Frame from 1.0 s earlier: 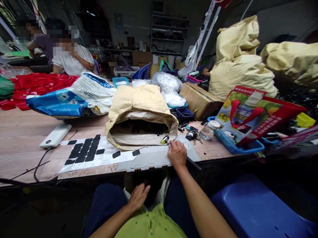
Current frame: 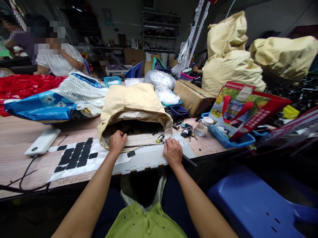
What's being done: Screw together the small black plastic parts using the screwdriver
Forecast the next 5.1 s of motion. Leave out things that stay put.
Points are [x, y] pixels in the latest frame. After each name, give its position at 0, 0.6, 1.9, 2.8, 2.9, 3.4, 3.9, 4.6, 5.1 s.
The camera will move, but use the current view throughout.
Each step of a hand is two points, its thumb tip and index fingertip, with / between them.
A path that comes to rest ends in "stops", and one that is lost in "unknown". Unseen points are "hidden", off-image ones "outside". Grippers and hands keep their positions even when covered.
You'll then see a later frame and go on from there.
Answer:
small yellow-faced mallet with black handle: [178, 151] [178, 152] [168, 158] [177, 150] stops
slim black plastic part: [124, 134] [150, 148] [148, 147] [149, 146] [150, 146] [150, 145] [149, 146] hidden hidden
left hand: [126, 134]/[124, 135] [149, 150]/[149, 147] [149, 149]/[150, 146] [146, 145]/[147, 148] [146, 145]/[147, 149] [145, 143]/[145, 151] [145, 144]/[146, 151] [146, 191]/[145, 194] [134, 129]/[132, 132]
right hand: [166, 144]/[165, 141] [165, 144]/[165, 141] [160, 149]/[157, 144] [167, 142]/[166, 139] stops

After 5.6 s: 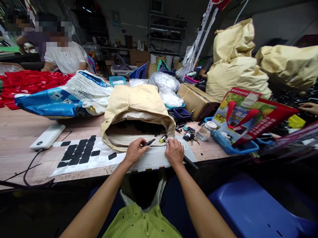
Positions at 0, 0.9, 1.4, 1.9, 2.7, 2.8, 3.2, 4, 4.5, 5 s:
small yellow-faced mallet with black handle: [180, 153] [173, 158] [166, 160] [181, 153] stops
slim black plastic part: [148, 143] [151, 148] [149, 149] [151, 148] [151, 149] [152, 149] [151, 148] [151, 148] [155, 179] hidden
left hand: [146, 145]/[145, 144] [151, 150]/[151, 148] [150, 152]/[151, 149] [149, 151]/[151, 148] [150, 153]/[152, 148] [150, 153]/[152, 148] [150, 151]/[152, 147] [151, 151]/[151, 150] [151, 180]/[153, 176] [144, 182]/[145, 188]
right hand: [168, 144]/[168, 141] [165, 149]/[162, 145] [158, 152]/[155, 147] [170, 142]/[168, 139] [155, 151]/[154, 147] [155, 151]/[154, 148] [155, 150]/[154, 148] [154, 150]/[154, 150] [158, 151]/[156, 143] [158, 150]/[156, 147]

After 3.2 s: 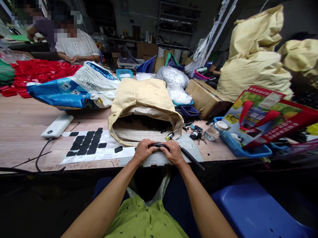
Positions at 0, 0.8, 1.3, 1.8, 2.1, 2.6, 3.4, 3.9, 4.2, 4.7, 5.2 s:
small yellow-faced mallet with black handle: [186, 151] [186, 151] [186, 151] [186, 151] [186, 151] [186, 151] [186, 151] [187, 153] [187, 153] [177, 161] [173, 158]
slim black plastic part: [157, 145] [157, 144] [160, 175] hidden hidden hidden hidden hidden hidden hidden hidden
slim black plastic part: hidden hidden hidden hidden hidden hidden [145, 132] [147, 135] [155, 146] stops
left hand: [156, 147]/[158, 144] [157, 147]/[157, 147] [156, 176]/[159, 172] [148, 177]/[148, 183] [145, 171]/[144, 183] [151, 142]/[150, 147] [144, 135]/[147, 127] [146, 137]/[146, 135] [154, 149]/[155, 146] stops
right hand: [161, 147]/[160, 145] [160, 147]/[160, 147] [165, 148]/[163, 140] [164, 147]/[163, 144] [164, 147]/[162, 144] [163, 147]/[162, 145] [167, 146]/[165, 142] [176, 144]/[176, 140] [177, 143]/[175, 142] [170, 151]/[166, 146] [165, 150]/[162, 143]

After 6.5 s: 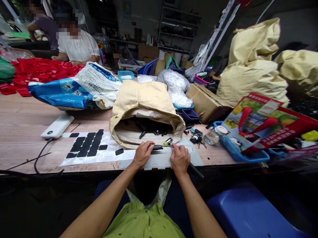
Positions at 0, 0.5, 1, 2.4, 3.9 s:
small yellow-faced mallet with black handle: [185, 159] [185, 160] [185, 159] [185, 159] [173, 163]
slim black plastic part: [156, 148] [156, 150] [156, 187] hidden hidden
slim black plastic part: [143, 134] [143, 134] [143, 134] [153, 151] [154, 151]
left hand: [153, 145]/[155, 144] [153, 147]/[155, 144] [153, 182]/[154, 184] [153, 153]/[154, 150] [153, 153]/[155, 149]
right hand: [174, 149]/[173, 144] [174, 150]/[173, 144] [174, 149]/[173, 144] [174, 149]/[173, 144] [167, 153]/[163, 146]

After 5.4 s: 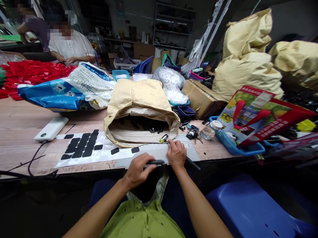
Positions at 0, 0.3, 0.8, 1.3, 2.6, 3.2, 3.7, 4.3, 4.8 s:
small yellow-faced mallet with black handle: [181, 153] [182, 153] [182, 153] [182, 154] [173, 161] [171, 159] [182, 152] stops
slim black plastic part: [155, 163] [146, 184] hidden hidden hidden hidden hidden hidden hidden
left hand: [154, 166]/[156, 162] [145, 187]/[146, 183] [148, 142]/[147, 144] [139, 129]/[136, 130] [152, 151]/[151, 148] [151, 151]/[151, 148] [149, 145]/[150, 150] stops
right hand: [171, 145]/[169, 140] [171, 145]/[169, 140] [171, 145]/[169, 140] [170, 145]/[169, 140] [166, 151]/[162, 144] [164, 149]/[160, 142] [171, 144]/[169, 139] [161, 147]/[158, 142] [155, 150]/[153, 146]

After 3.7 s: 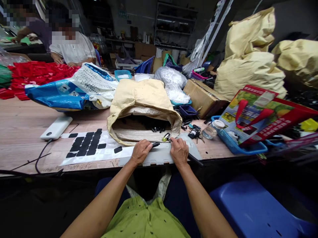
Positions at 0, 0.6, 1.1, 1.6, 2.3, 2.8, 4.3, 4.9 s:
slim black plastic part: [154, 145] [153, 146] [156, 146] [154, 149] [155, 150] [155, 150] [146, 179] hidden
left hand: [152, 144]/[152, 149] [151, 145]/[151, 150] [151, 145]/[152, 148] [150, 146]/[151, 151] [151, 146]/[152, 151] [152, 148]/[151, 153] [148, 186]/[149, 182] [132, 125]/[131, 124]
right hand: [173, 143]/[170, 138] [163, 147]/[160, 141] [157, 149]/[156, 145] [156, 150]/[156, 151] [155, 153]/[156, 148] [156, 152]/[157, 152] [169, 141]/[171, 138] [170, 141]/[171, 139]

